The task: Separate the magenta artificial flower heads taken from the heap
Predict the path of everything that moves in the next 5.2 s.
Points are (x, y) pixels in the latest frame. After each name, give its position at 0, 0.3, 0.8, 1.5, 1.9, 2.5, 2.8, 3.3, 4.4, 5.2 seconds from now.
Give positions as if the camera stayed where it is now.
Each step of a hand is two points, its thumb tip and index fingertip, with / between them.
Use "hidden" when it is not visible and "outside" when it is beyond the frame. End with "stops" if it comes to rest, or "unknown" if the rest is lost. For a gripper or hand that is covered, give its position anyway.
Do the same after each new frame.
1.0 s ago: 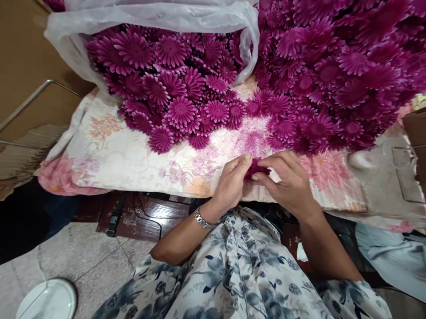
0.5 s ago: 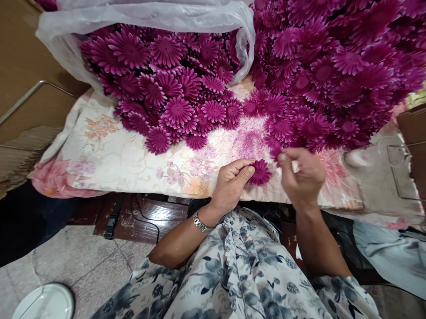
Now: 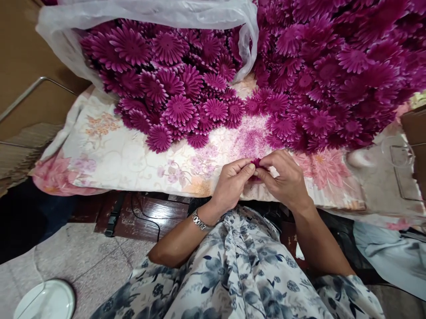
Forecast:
magenta flower head: hidden hidden hidden hidden hidden (318, 129) (322, 108) stops
left hand: (262, 164)/(259, 172) (259, 165)/(259, 170) (265, 160)/(262, 168) (262, 162)/(255, 174) (265, 163)/(263, 168) (261, 167)/(258, 171) (261, 164)/(257, 168) (265, 168)/(263, 161) (261, 168)/(262, 155) (262, 166)/(260, 167)
right hand: (256, 169)/(258, 171) (274, 160)/(273, 163) (274, 162)/(274, 158) (329, 112)/(330, 101) (257, 169)/(258, 169) (312, 132)/(311, 132) (281, 147)/(284, 141) (264, 166)/(263, 168) (259, 168)/(264, 169) (269, 169)/(262, 164)

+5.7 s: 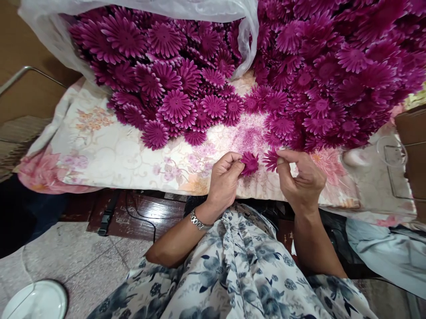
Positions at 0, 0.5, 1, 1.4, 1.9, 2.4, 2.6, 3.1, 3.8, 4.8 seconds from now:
stack of magenta flower heads: (248, 164) (249, 162) (277, 160) (272, 168) (279, 163) (275, 163) (271, 160) (273, 170) (279, 172) (271, 175)
magenta flower head: (271, 160) (320, 140) hidden hidden hidden hidden hidden hidden hidden hidden
left hand: (249, 161)/(246, 165) (249, 159)/(243, 159) (275, 160)/(272, 161) (268, 163)/(271, 164) (278, 169)/(277, 167) (274, 165)/(271, 165) (271, 163)/(267, 163) (277, 175)/(272, 172) (286, 171)/(274, 171) (277, 173)/(269, 173)
right hand: (280, 162)/(275, 155) (334, 139)/(336, 129) (274, 168)/(277, 154) (275, 170)/(278, 164) (278, 166)/(276, 169) (278, 164)/(276, 164) (279, 167)/(285, 159) (276, 170)/(276, 171) (286, 168)/(281, 173) (275, 174)/(275, 177)

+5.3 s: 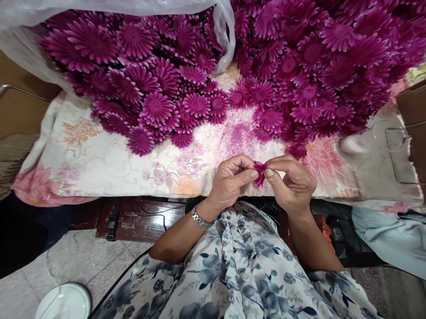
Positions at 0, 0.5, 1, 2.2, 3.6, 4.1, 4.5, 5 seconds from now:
stack of magenta flower heads: (260, 173) (257, 171) (242, 165) (255, 172) (266, 176) (250, 160) (253, 158) (268, 158)
magenta flower head: hidden hidden hidden hidden hidden (267, 172) (281, 162) (301, 148)
left hand: (263, 173)/(256, 174) (258, 170)/(255, 173) (246, 159)/(240, 163) (253, 162)/(252, 165) (265, 176)/(263, 170) (247, 161)/(244, 164) (254, 158)/(247, 162) (267, 158)/(264, 158)
right hand: (266, 171)/(264, 173) (261, 173)/(258, 174) (298, 156)/(295, 156) (262, 178)/(255, 160) (263, 171)/(273, 183) (273, 173)/(275, 174) (291, 163)/(290, 165) (318, 152)/(314, 149)

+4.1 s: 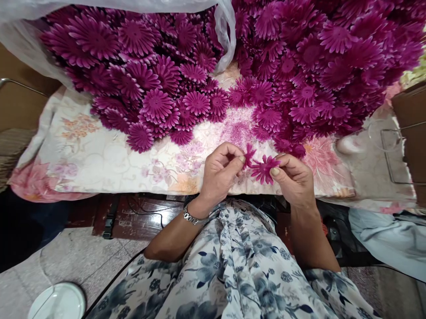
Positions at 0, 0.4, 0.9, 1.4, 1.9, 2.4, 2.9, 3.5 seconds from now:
stack of magenta flower heads: (248, 157) (251, 156) (267, 156) (293, 144) hidden hidden hidden hidden
magenta flower head: (265, 169) (279, 160) (298, 147) hidden hidden hidden hidden hidden
stack of magenta flower heads: hidden hidden hidden hidden hidden hidden (123, 32) (171, 60)
left hand: (246, 158)/(243, 162) (253, 155)/(245, 159) (266, 155)/(262, 156) (280, 147)/(289, 148) (329, 94)/(334, 91) (206, 137)/(217, 142) (181, 128)/(186, 142) (177, 125)/(185, 116)
right hand: (271, 170)/(273, 172) (288, 161)/(288, 163) (315, 151)/(311, 148) (293, 152)/(293, 150) (343, 106)/(353, 89) (268, 129)/(261, 122) (132, 45)/(121, 19) (168, 44)/(174, 59)

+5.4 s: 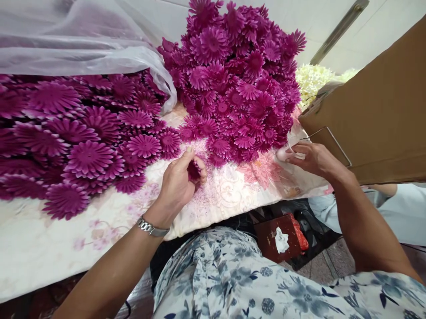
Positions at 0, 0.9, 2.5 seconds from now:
stack of magenta flower heads: (194, 170) (199, 186) (182, 190)
left hand: (192, 147)/(200, 164) (189, 165)/(213, 163) (167, 175)/(182, 176)
right hand: (286, 158)/(292, 157) (199, 201)/(188, 184) (194, 221)/(181, 200)

